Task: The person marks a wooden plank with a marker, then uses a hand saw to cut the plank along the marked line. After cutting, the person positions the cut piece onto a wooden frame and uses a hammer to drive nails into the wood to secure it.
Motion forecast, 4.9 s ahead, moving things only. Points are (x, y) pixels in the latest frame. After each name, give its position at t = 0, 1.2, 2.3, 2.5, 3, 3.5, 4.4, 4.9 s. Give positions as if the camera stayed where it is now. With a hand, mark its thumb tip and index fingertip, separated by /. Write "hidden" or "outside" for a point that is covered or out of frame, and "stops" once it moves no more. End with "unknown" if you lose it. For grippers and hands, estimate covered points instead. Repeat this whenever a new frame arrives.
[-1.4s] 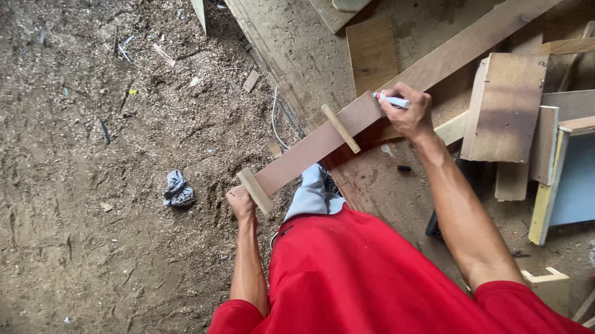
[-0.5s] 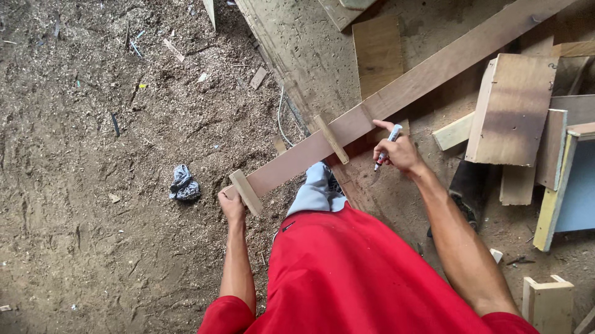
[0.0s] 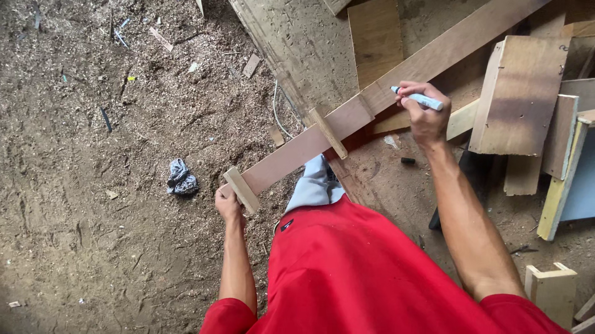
white marker pen: (417, 98) (408, 90) (408, 85) (405, 86) (405, 86) (403, 85) (406, 93) (417, 101)
short board with two cross blocks: (302, 150) (309, 146) stops
left hand: (233, 185)/(231, 186) (241, 180)/(238, 182) (367, 146)/(332, 96) (356, 155)/(324, 103) (345, 138)/(323, 109) stops
right hand: (406, 98)/(403, 91) (393, 86)/(394, 82) (394, 81)/(392, 77) (393, 82)/(391, 78) (394, 83)/(392, 79) (389, 82)/(387, 79) (399, 88)/(391, 89) (402, 93)/(394, 93)

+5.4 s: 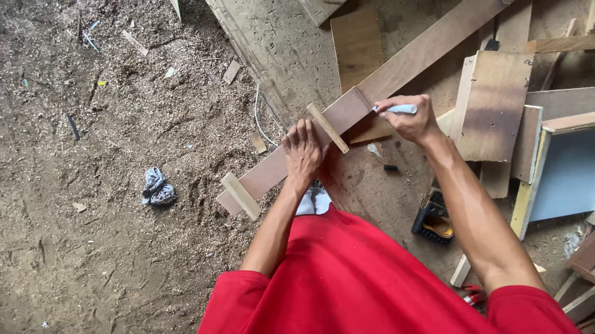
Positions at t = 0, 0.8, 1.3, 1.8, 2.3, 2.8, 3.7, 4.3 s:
white marker pen: (396, 109) (402, 89) (418, 107) (405, 139) (411, 140) (395, 94) (391, 90) (373, 88)
short board with two cross blocks: (295, 151) (294, 153) (279, 163) (288, 156) (295, 152) stops
left hand: (330, 147)/(307, 119) (329, 146)/(306, 120) (317, 155)/(293, 130) (328, 147)/(302, 122) (332, 143)/(307, 119) stops
right hand: (387, 108)/(380, 107) (393, 93)/(385, 90) (416, 98)/(410, 104) (394, 146)/(408, 143) (399, 148)/(411, 147) (381, 95)/(380, 90) (383, 100)/(379, 100) (360, 86)/(359, 84)

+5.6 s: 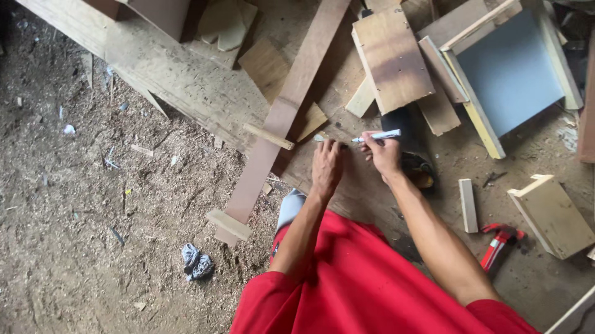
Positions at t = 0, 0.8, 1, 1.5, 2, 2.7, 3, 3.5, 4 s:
white marker pen: (377, 136) (370, 158) (411, 143) (464, 125) stops
black marker cap: (342, 146) (355, 176) (395, 160) (450, 101) (450, 101) hidden hidden hidden hidden
short board with two cross blocks: (258, 170) (258, 170) (258, 170) (254, 168) (235, 109) (238, 115) (238, 115) (238, 115) (245, 80)
long wooden plank: (297, 82) (297, 82) (297, 82) (297, 82) (297, 82) (302, 78) (297, 91) (290, 100) (287, 103)
hand saw with black and yellow handle: (400, 123) (400, 123) (400, 123) (400, 123) (384, 130) (327, 82) (325, 85) (284, 146) (293, 170)
left hand: (340, 152)/(343, 143) (358, 181)/(356, 178) (334, 169)/(325, 157) (270, 174)/(240, 161) (246, 117)/(216, 100) (272, 183)/(248, 161) (268, 206)/(245, 186) (268, 202)/(242, 186) (216, 153)/(214, 150)
right hand: (365, 135)/(363, 135) (355, 163)/(359, 173) (406, 141)/(400, 153) (410, 190)/(414, 180) (381, 184)/(388, 182) (377, 148)/(372, 146) (372, 146)/(368, 144) (370, 175)/(357, 172) (379, 190)/(364, 186)

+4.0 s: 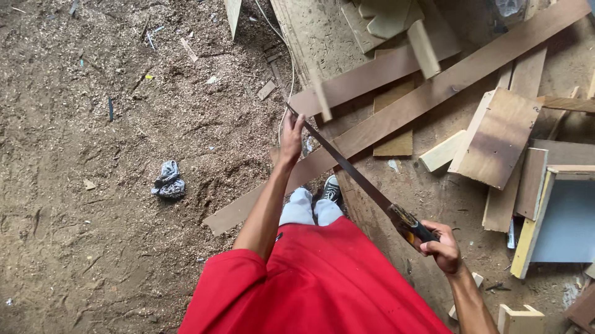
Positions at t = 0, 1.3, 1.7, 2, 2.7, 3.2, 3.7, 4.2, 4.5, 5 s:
short board with two cross blocks: (374, 74) (406, 54) stops
long wooden plank: (390, 119) (372, 127) (373, 129) (374, 128) (375, 126) (374, 132) stops
hand saw with black and yellow handle: (358, 178) (318, 147) (319, 152) (321, 154) (322, 146) (318, 147) (317, 147) (319, 149) (318, 151) (325, 155)
left hand: (301, 116)/(291, 109) (315, 180)/(301, 155) (316, 182)/(302, 155) (316, 181)/(303, 154) (318, 180)/(304, 154) (317, 182)/(305, 153) (319, 183)/(306, 155) (320, 183)/(308, 153) (316, 181)/(305, 151) (323, 181)/(303, 155)
right hand: (426, 246)/(410, 232) (348, 203)/(349, 199) (354, 205)/(354, 202) (360, 208)/(359, 207) (358, 195)/(357, 194) (353, 197)/(353, 197) (353, 195)/(351, 192) (354, 198)/(354, 198) stops

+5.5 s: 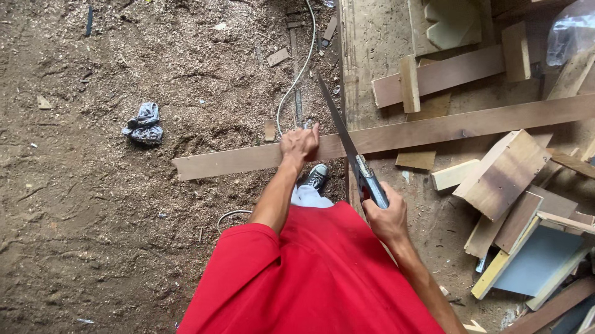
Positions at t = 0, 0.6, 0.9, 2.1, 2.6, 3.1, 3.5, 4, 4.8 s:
hand saw with black and yellow handle: (348, 145) (349, 146) (342, 131) (353, 152) (350, 157) (351, 151) (356, 158) (347, 136) (344, 125)
right hand: (370, 201)/(367, 197) (368, 200)/(367, 199) (360, 177)/(361, 178) (375, 205)/(373, 204) (370, 210)/(369, 203) (373, 206)/(373, 201) (366, 216)/(372, 213) (355, 178)/(357, 177) (356, 165)/(362, 164)

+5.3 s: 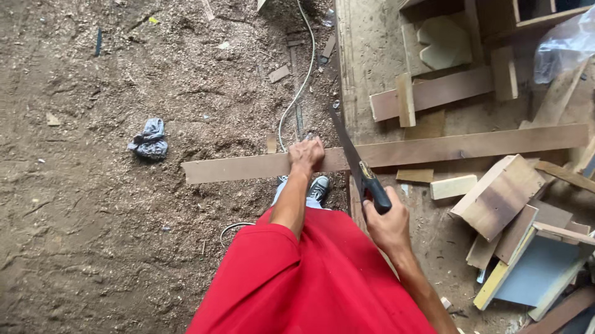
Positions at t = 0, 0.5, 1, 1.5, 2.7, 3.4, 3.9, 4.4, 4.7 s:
hand saw with black and yellow handle: (352, 158) (349, 161) (340, 129) (356, 166) (359, 180) (339, 128) (358, 168) (340, 130) (340, 134)
right hand: (366, 201)/(373, 202) (364, 211)/(369, 209) (354, 159)/(356, 157) (373, 213)/(379, 213) (376, 234)/(384, 234) (351, 154)/(355, 151) (374, 211)/(384, 215) (355, 159)/(360, 159) (346, 159)/(354, 158)

